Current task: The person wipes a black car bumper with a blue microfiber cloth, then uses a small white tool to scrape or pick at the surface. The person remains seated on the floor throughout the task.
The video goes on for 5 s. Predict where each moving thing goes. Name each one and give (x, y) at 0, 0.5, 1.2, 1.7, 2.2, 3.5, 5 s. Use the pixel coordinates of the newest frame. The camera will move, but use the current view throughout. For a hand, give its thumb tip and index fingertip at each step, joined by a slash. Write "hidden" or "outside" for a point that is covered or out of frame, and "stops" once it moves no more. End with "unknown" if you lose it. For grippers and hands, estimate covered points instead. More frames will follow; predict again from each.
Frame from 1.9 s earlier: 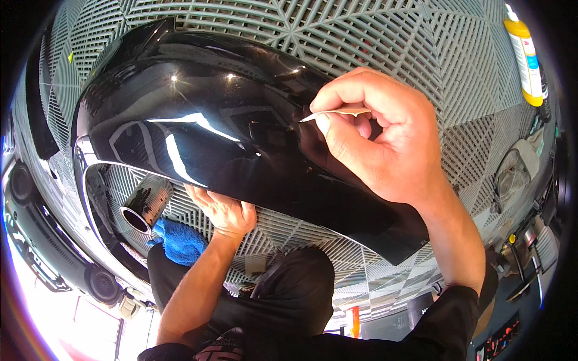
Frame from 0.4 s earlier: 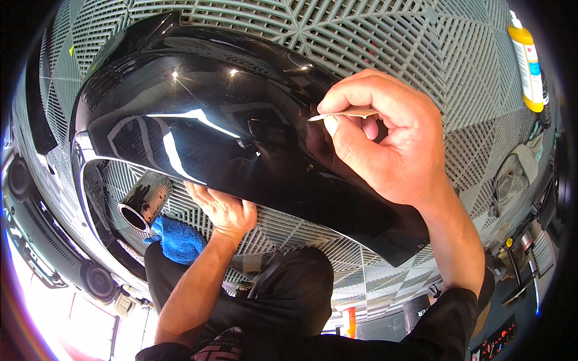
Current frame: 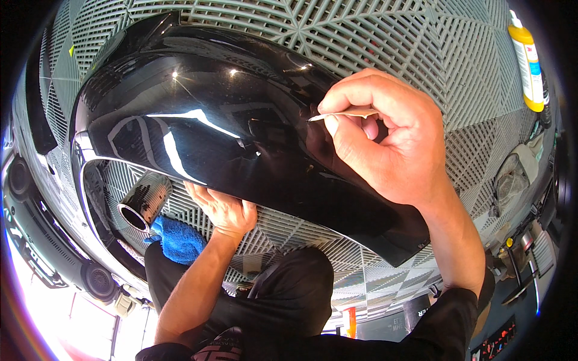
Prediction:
small white pointed tool: (341, 114) (343, 114) (351, 100) outside (372, 48) (351, 129) (350, 134)
left hand: (247, 191)/(211, 169) (248, 193)/(212, 170) (248, 193)/(212, 170) (261, 184)/(218, 162) (257, 185)/(213, 164) (258, 187)/(213, 167) (258, 189)/(212, 169)
right hand: (339, 120)/(329, 111) (341, 121)/(332, 112) (349, 108)/(343, 92) outside (364, 54)/(361, 35) (340, 133)/(342, 118) (342, 135)/(342, 121)

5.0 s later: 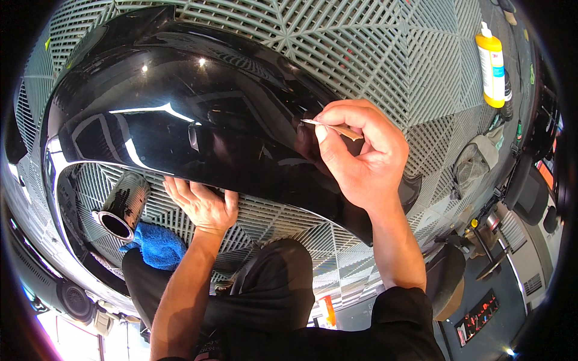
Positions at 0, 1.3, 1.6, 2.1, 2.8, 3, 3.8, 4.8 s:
small white pointed tool: (332, 127) outside outside outside outside outside outside outside
left hand: (234, 183)/(189, 166) (243, 182)/(202, 160) (246, 180)/(208, 156) (265, 260)/(250, 241) unknown
right hand: (324, 128)/(327, 117) outside outside outside outside outside outside outside

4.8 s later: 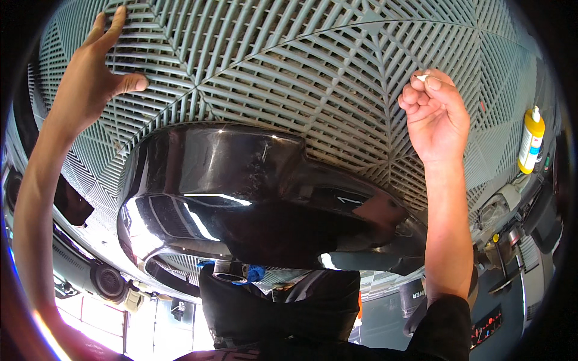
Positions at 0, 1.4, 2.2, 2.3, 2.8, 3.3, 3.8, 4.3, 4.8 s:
small white pointed tool: (422, 79) (445, 83) (426, 42) (430, 43) (317, 157) (225, 246) (222, 223) (226, 222) (234, 244)
round metal paint can lid: (183, 249) (183, 249) (183, 249) (183, 249) (183, 249) (184, 243) (189, 243) (193, 242) (190, 246)
left hand: (136, 72)/(126, 10) (145, 80)/(120, 6) (83, 107)/(57, 66) (89, 233)/(62, 216) (187, 243)/(183, 232) (168, 235)/(179, 219) (169, 233)/(173, 216) (172, 234)/(183, 221) (186, 240)/(185, 234)
right hand: (437, 82)/(427, 74) (449, 87)/(445, 83) (431, 50)/(425, 45) (431, 48)/(426, 43) (483, 309)/(482, 304) (214, 276)/(214, 273) (206, 245)/(208, 241) (212, 243)/(213, 240) (225, 268)/(225, 267)

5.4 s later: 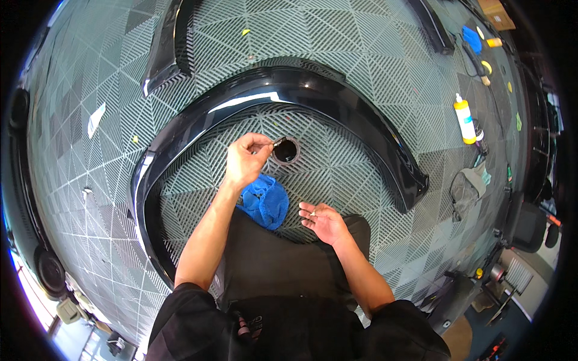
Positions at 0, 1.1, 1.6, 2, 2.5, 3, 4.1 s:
small white pointed tool: (312, 214) (320, 212) (320, 188) (309, 153) (288, 153) (280, 149) (280, 149)
left hand: (268, 148)/(266, 143) (286, 172)/(291, 155) (294, 187)/(289, 152) (264, 172)/(265, 157) (226, 207)/(224, 195) (228, 183)/(212, 172) (227, 160)/(197, 168)
right hand: (317, 211)/(319, 213) (322, 209)/(323, 211) (326, 186)/(324, 185) (309, 151)/(307, 147) (293, 151)/(293, 145) (333, 163)/(349, 157) (323, 175)/(349, 175)

